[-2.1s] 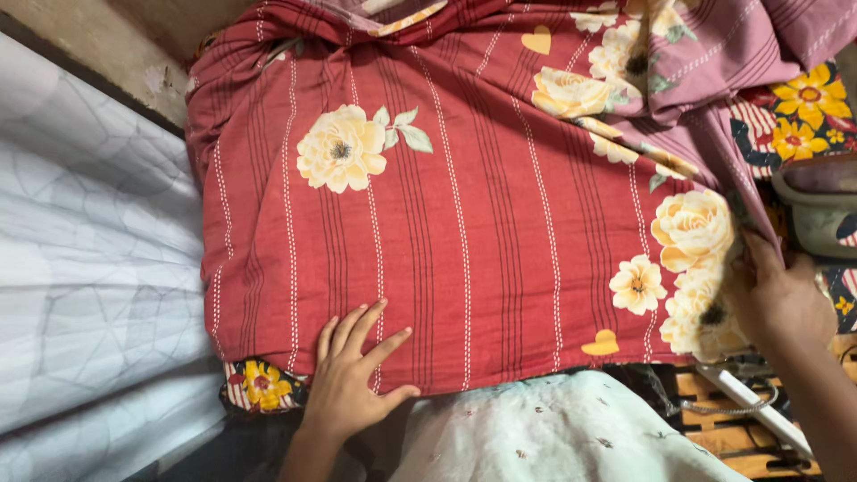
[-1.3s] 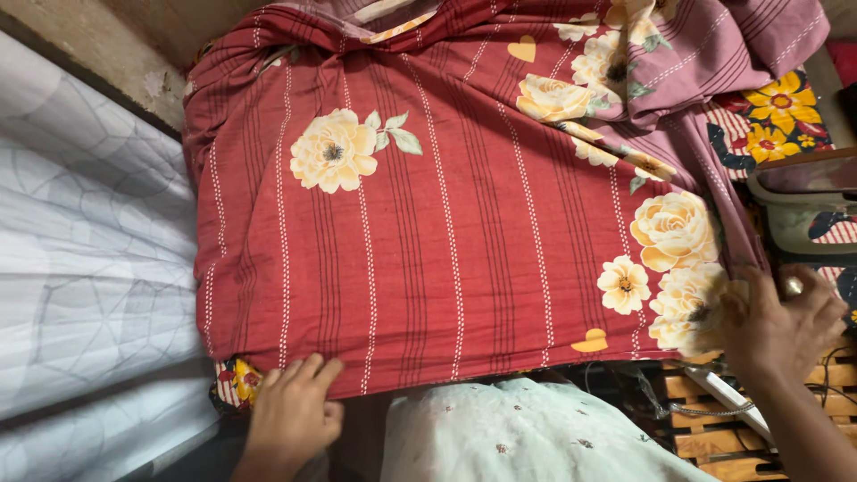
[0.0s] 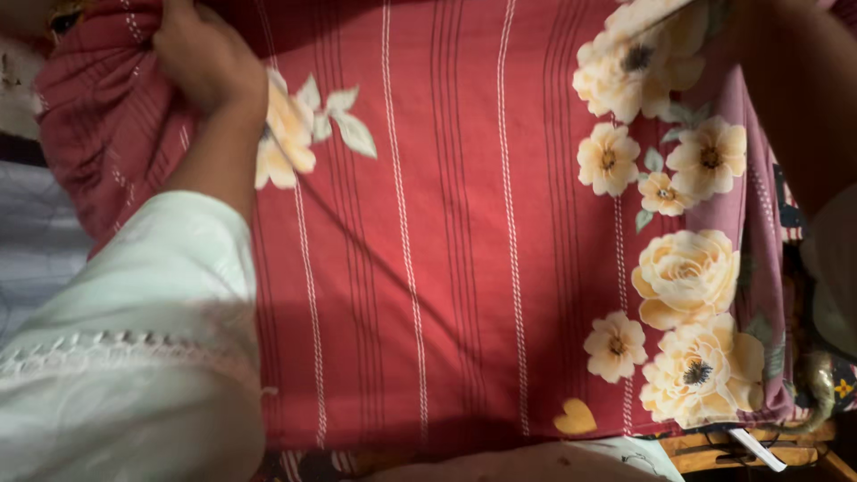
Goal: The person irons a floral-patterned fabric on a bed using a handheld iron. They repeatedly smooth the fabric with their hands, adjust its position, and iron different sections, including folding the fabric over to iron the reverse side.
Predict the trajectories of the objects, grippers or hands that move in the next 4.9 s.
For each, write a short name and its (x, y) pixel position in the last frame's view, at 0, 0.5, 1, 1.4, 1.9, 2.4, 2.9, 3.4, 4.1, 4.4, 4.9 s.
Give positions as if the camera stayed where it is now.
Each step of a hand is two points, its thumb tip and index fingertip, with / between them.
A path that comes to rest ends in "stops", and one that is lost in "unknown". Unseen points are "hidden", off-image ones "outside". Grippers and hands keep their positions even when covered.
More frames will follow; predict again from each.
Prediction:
red and pink floral fabric: (422, 181) (415, 213) (413, 273) (459, 337) (458, 330) (472, 338) (529, 378) (519, 329) (504, 358) (517, 348) (534, 358)
left hand: (194, 9)/outside (239, 75)/(185, 37) outside/(222, 480) outside outside outside outside outside outside outside outside

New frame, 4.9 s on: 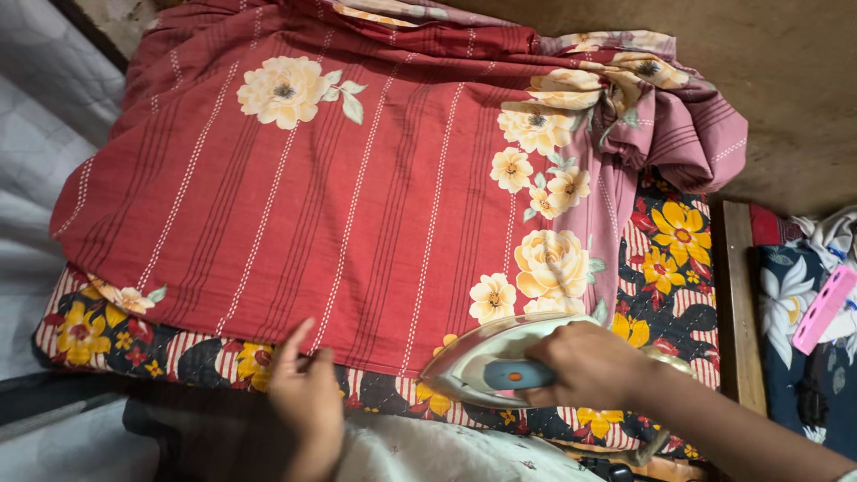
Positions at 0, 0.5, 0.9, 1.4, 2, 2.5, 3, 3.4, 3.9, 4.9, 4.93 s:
red and pink floral fabric: (379, 154) (377, 148) (377, 154) (411, 155) (407, 151) (392, 157) stops
pale green iron with blue handle: (516, 364) (419, 344) (333, 329) (247, 305) (239, 301) (414, 333) (406, 343) (315, 317) (248, 275) (448, 326) (458, 326)
left hand: (328, 352)/(311, 322) (219, 329)/(198, 292) (129, 311)/(126, 275) (99, 264)/(71, 237) (55, 262)/(60, 253) (286, 322)/(289, 291) (248, 307)/(261, 270) (183, 257)/(193, 234) (22, 191)/(112, 190) (344, 301)/(359, 283) (351, 301)/(367, 279)
right hand: (532, 401)/(538, 374) (416, 375)/(432, 349) (303, 357)/(337, 333) (202, 322)/(253, 305) (178, 311)/(238, 303) (397, 344)/(430, 333) (387, 366)/(394, 330) (273, 330)/(319, 323) (193, 287)/(251, 278) (436, 300)/(471, 334) (445, 299)/(479, 333)

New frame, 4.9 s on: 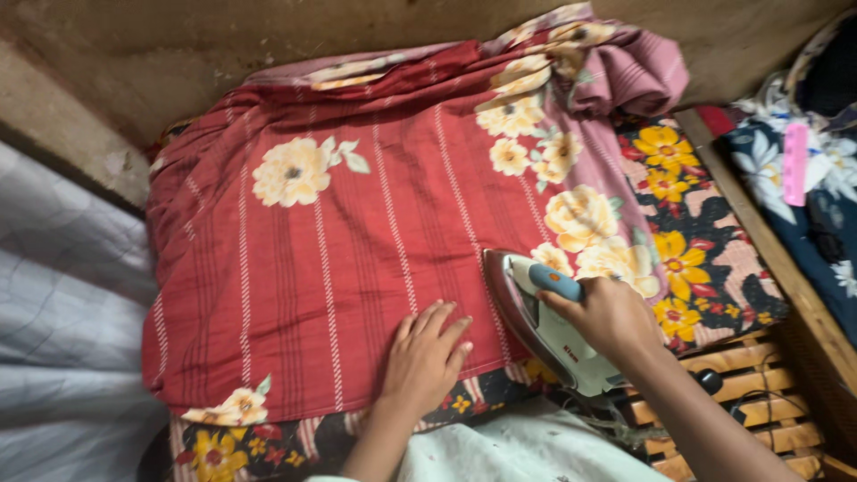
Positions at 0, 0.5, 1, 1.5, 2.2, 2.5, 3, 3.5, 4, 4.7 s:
pale green iron with blue handle: (552, 317) (588, 322) (575, 260) (552, 245) (504, 180) (420, 242) (382, 190) (354, 293) (314, 345) (482, 266)
left hand: (463, 339)/(461, 314) (377, 275)/(358, 251) (472, 219)/(470, 202) (439, 161)/(436, 149) (355, 225)/(346, 201) (295, 209)/(290, 187) (308, 279)/(291, 257) (248, 367)/(215, 348) (182, 385)/(170, 352) (368, 308)/(346, 280)
right hand: (541, 298)/(581, 313) (584, 308)/(606, 315) (573, 234)/(609, 249) (545, 237)/(580, 236) (485, 159)/(512, 163) (418, 252)/(421, 238) (353, 171)/(395, 166) (321, 296)/(367, 282) (271, 362)/(318, 333) (465, 236)/(507, 246)

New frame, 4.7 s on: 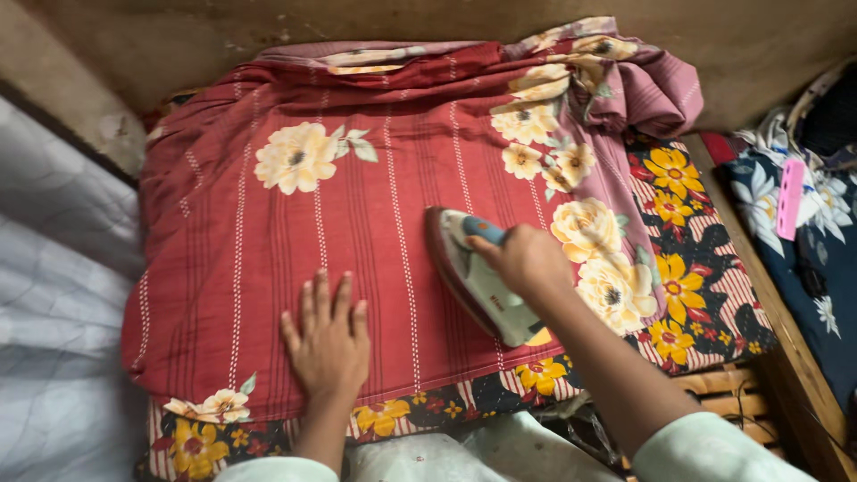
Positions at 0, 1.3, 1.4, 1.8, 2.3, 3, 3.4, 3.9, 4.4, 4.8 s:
red and pink floral fabric: (412, 194) (412, 194) (412, 194) (412, 194) (412, 194) (412, 194) (412, 194) (412, 194) (417, 212) (416, 218)
pale green iron with blue handle: (485, 274) (346, 253) (361, 238) (459, 234) (551, 304) (710, 245) (706, 280) (701, 267) stops
left hand: (361, 303)/(342, 271) (262, 328)/(250, 300) (263, 327)/(249, 301) (270, 326)/(247, 302) (365, 301)/(335, 275) (500, 310)/(489, 263) (498, 314)/(487, 267) (479, 330)/(458, 291) (369, 367)/(370, 355) (370, 370)/(367, 329)
right hand: (472, 242)/(513, 258) (278, 224)/(338, 233) (291, 202)/(348, 218) (419, 192)/(463, 212) (547, 258)/(574, 269) (790, 263)/(768, 254) (763, 295)/(738, 295) (798, 311)/(778, 311) (536, 369)/(537, 317) (569, 331)/(558, 310)

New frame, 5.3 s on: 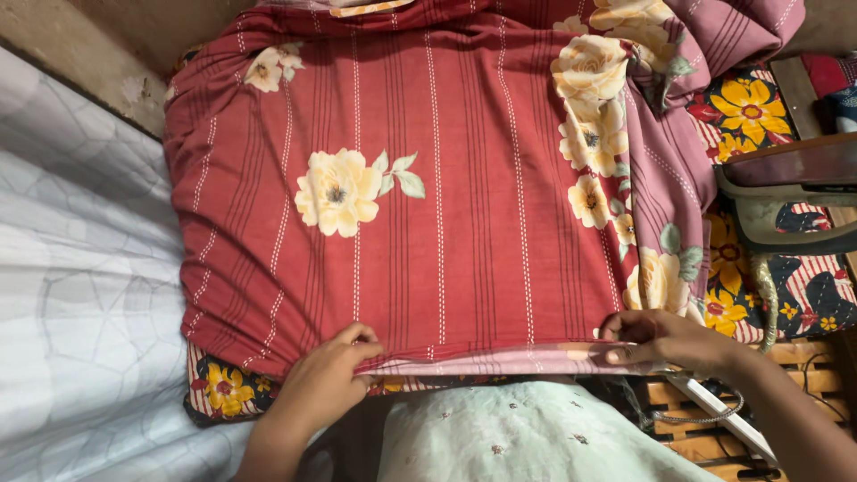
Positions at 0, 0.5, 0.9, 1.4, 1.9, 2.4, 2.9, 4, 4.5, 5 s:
red and pink floral fabric: (455, 194) (437, 181) (423, 160) (430, 156) (414, 136) (461, 153) stops
pale green iron with blue handle: (793, 194) (793, 194) (793, 194) (793, 194) (793, 194) (793, 194) (793, 194) (562, 221) (566, 156) (491, 177)
left hand: (367, 383)/(381, 349) (403, 206)/(398, 191) (301, 108)/(282, 92) (390, 34)/(367, 33) (322, 166)/(302, 142) (320, 240)/(293, 213) (510, 274)/(492, 229) (463, 259)/(431, 231) (422, 254)/(397, 233) (357, 252)/(329, 232)
right hand: (610, 358)/(608, 350) (562, 152)/(554, 146) (538, 69)/(554, 66) (502, 22)/outside (511, 131)/(527, 101) (532, 231)/(542, 190) (774, 255)/(842, 267) (560, 190)/(584, 196) (542, 106)/(581, 114) (457, 144)/(493, 135)

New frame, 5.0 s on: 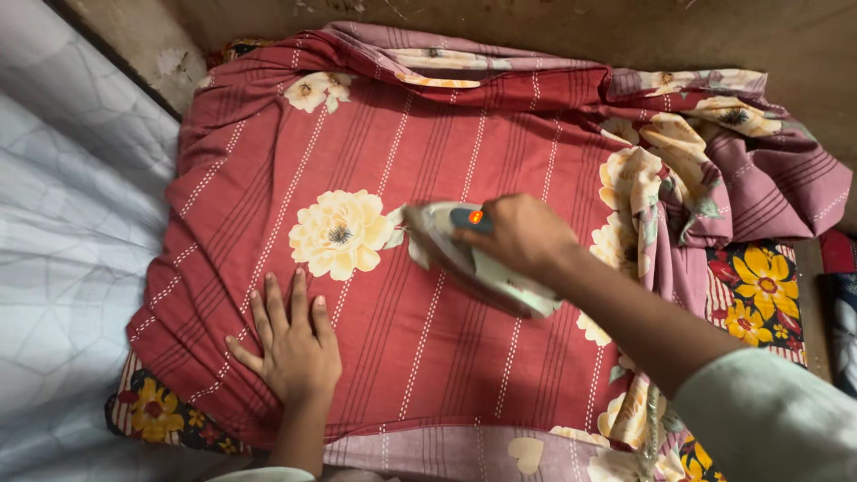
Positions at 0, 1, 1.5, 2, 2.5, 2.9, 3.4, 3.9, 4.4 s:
pale green iron with blue handle: (479, 257) (415, 305) (425, 213) (397, 185) (348, 284) (423, 314) (606, 325) (633, 397) (853, 350)
left hand: (319, 304)/(297, 272) (265, 253)/(279, 222) (273, 232)/(268, 208) (259, 228)/(258, 198) (148, 175)/(238, 167) (331, 221)/(344, 191) (368, 293)/(356, 248) (484, 332)/(467, 279) (541, 352)/(533, 306)
right hand: (458, 236)/(496, 238) (380, 302)/(421, 290) (384, 184)/(420, 180) (351, 148)/(389, 144) (302, 291)/(306, 276) (394, 293)/(426, 292) (610, 276)/(631, 323) (640, 356)/(637, 370) outside

